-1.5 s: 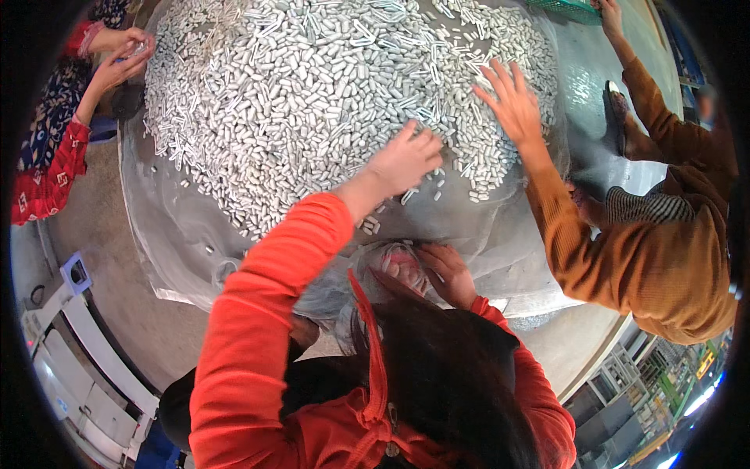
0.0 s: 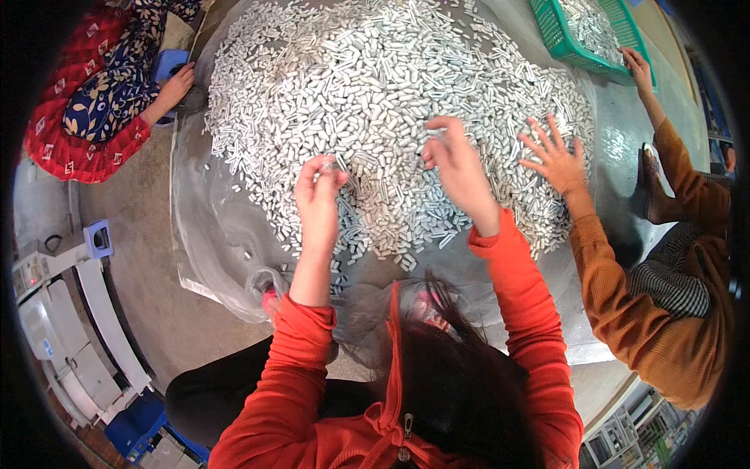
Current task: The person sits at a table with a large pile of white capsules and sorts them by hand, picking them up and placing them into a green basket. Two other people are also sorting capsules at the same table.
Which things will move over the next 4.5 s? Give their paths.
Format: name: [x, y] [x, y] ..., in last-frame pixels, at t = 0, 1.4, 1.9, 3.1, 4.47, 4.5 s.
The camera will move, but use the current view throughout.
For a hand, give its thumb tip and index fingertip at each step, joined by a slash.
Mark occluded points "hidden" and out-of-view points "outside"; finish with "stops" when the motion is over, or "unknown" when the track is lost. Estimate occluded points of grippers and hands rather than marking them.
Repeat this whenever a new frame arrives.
bunch of thin silvery-white capsules: [326, 174] [318, 206] [337, 203] [316, 213] [330, 230] [331, 230]
bunch of thin silvery-white capsules: hidden hidden [382, 191] [379, 203] [423, 200] [427, 201]
left hand: [330, 166]/[330, 156] [308, 189]/[319, 192] [353, 196]/[345, 204] [334, 205]/[332, 210] [329, 214]/[339, 224] [327, 213]/[338, 224]
right hand: [430, 145]/[431, 135] [378, 191]/[383, 185] [386, 193]/[392, 190] [380, 203]/[383, 200] [413, 203]/[407, 199] [419, 201]/[411, 196]

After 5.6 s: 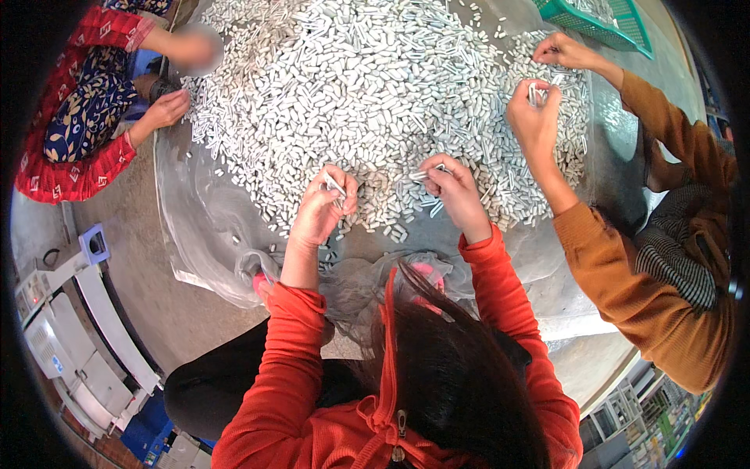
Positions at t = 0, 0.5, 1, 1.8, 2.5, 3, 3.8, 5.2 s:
bunch of thin silvery-white capsules: [335, 190] [366, 197] [347, 195] [369, 186] [316, 190] [365, 245] [343, 216] [339, 226]
bunch of thin silvery-white capsules: [431, 176] [406, 191] [432, 199] [436, 211] [436, 214] [432, 210] [427, 200] [375, 259]
left hand: [335, 188]/[341, 182] [378, 195]/[371, 192] [339, 178]/[343, 182] [391, 188]/[391, 184] [330, 178]/[336, 181] [371, 250]/[374, 230] [350, 215]/[341, 207] [345, 218]/[342, 221]
right hand: [429, 171]/[423, 174] [396, 194]/[408, 185] [434, 192]/[429, 188] [436, 213]/[435, 200] [438, 216]/[436, 201] [435, 214]/[439, 204] [426, 191]/[418, 192] [384, 262]/[380, 258]

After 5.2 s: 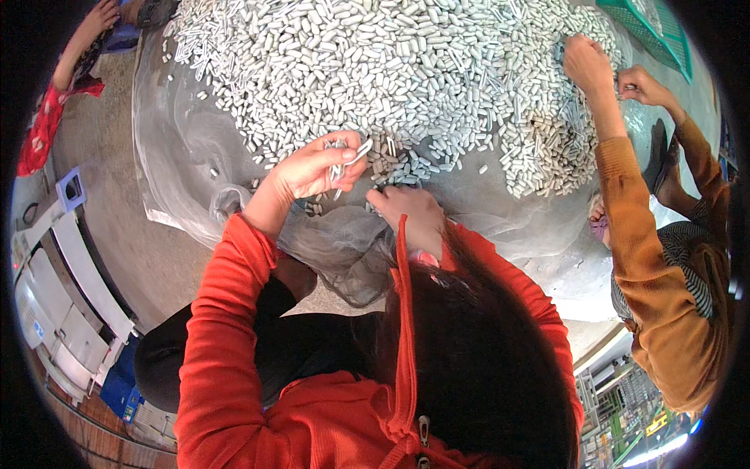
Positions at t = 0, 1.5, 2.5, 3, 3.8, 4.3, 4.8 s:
bunch of thin silvery-white capsules: [342, 162] [335, 121] [403, 78] hidden hidden hidden hidden
bunch of thin silvery-white capsules: [374, 205] hidden [491, 81] hidden hidden hidden hidden
left hand: [352, 153]/[347, 156] [364, 122]/[369, 114] [413, 37]/[419, 31] unknown
right hand: [384, 210]/[379, 204] [389, 158]/[389, 156] [506, 74]/[501, 82] unknown

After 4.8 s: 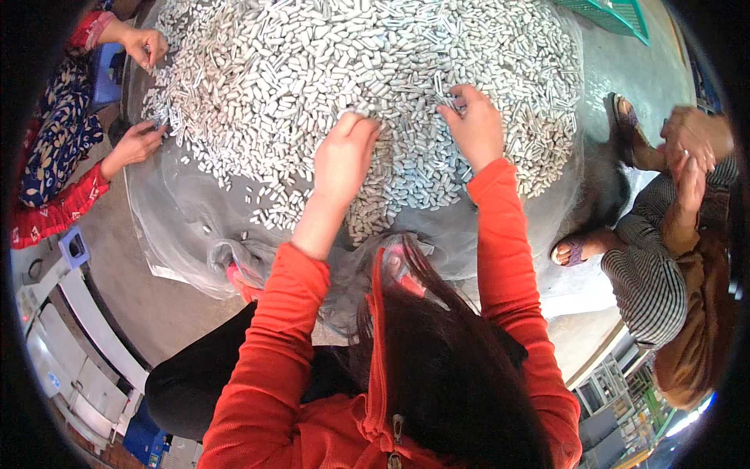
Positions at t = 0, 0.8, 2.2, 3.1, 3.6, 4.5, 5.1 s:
bunch of thin silvery-white capsules: hidden [340, 146] [367, 106] [317, 171] [321, 178] [283, 140] [283, 164]
bunch of thin silvery-white capsules: hidden [435, 125] [442, 173] [404, 149] [387, 149] [387, 143] [361, 122]
left hand: [376, 135]/[374, 127] [337, 141]/[340, 137] [387, 104]/[385, 103] [320, 168]/[334, 163] [329, 175]/[333, 165] [294, 138]/[293, 137] [295, 153]/[297, 163]
right hand: [445, 106]/[455, 97] [407, 120]/[416, 123] [429, 170]/[432, 163] [388, 150]/[388, 145] [385, 151]/[390, 145] [370, 149]/[368, 141] [348, 127]/[353, 123]

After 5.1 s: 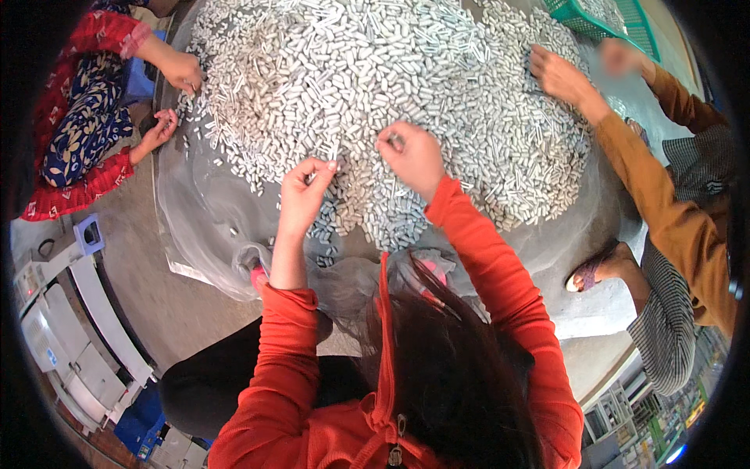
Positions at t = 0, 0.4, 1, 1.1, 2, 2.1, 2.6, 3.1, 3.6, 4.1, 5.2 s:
bunch of thin silvery-white capsules: [319, 175] [339, 194] [391, 189] [380, 194] [352, 181] [348, 180] [331, 172] [364, 174] [418, 181] [399, 181] hidden
bunch of thin silvery-white capsules: [395, 142] [437, 179] [405, 190] [412, 192] [450, 164] [458, 170] [496, 178] [463, 179] [472, 186] [456, 173] [556, 10]
left hand: [331, 166]/[332, 175] [335, 193]/[345, 193] [395, 188]/[389, 182] [392, 193]/[389, 190] [322, 190]/[315, 183] [365, 189]/[362, 183] [341, 165]/[337, 164] [368, 168]/[369, 162] [423, 189]/[423, 175] [415, 182]/[409, 176] [394, 205]/[397, 190]
right hand: [382, 146]/[388, 142] [435, 175]/[424, 164] [413, 192]/[413, 184] [416, 196]/[416, 185] [449, 156]/[449, 149] [460, 144]/[459, 147] [480, 177]/[484, 169] [449, 179]/[449, 175] [466, 190]/[472, 181] [461, 157]/[455, 147] [556, 16]/[549, 3]

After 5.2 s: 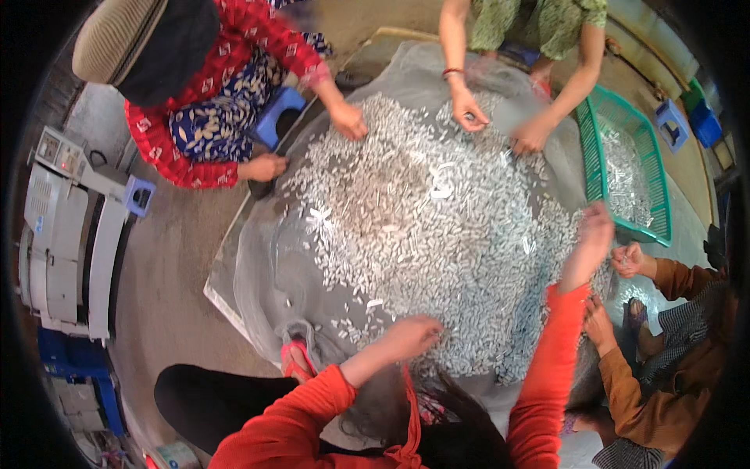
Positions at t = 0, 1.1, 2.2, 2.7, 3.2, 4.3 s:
bunch of thin silvery-white capsules: hidden hidden [441, 307] [399, 305] [403, 308] [392, 288]
bunch of thin silvery-white capsules: hidden hidden [474, 325] [478, 329] [467, 331] [442, 321]
left hand: [436, 342]/[441, 332] [413, 321]/[395, 280] [442, 312]/[446, 300] [406, 303]/[409, 302] [413, 313]/[413, 307] [386, 287]/[389, 286]
right hand: [588, 225]/[587, 214] [458, 313]/[462, 298] [476, 326]/[479, 320] [470, 334]/[472, 325] [459, 331]/[464, 325] [446, 320]/[445, 319]

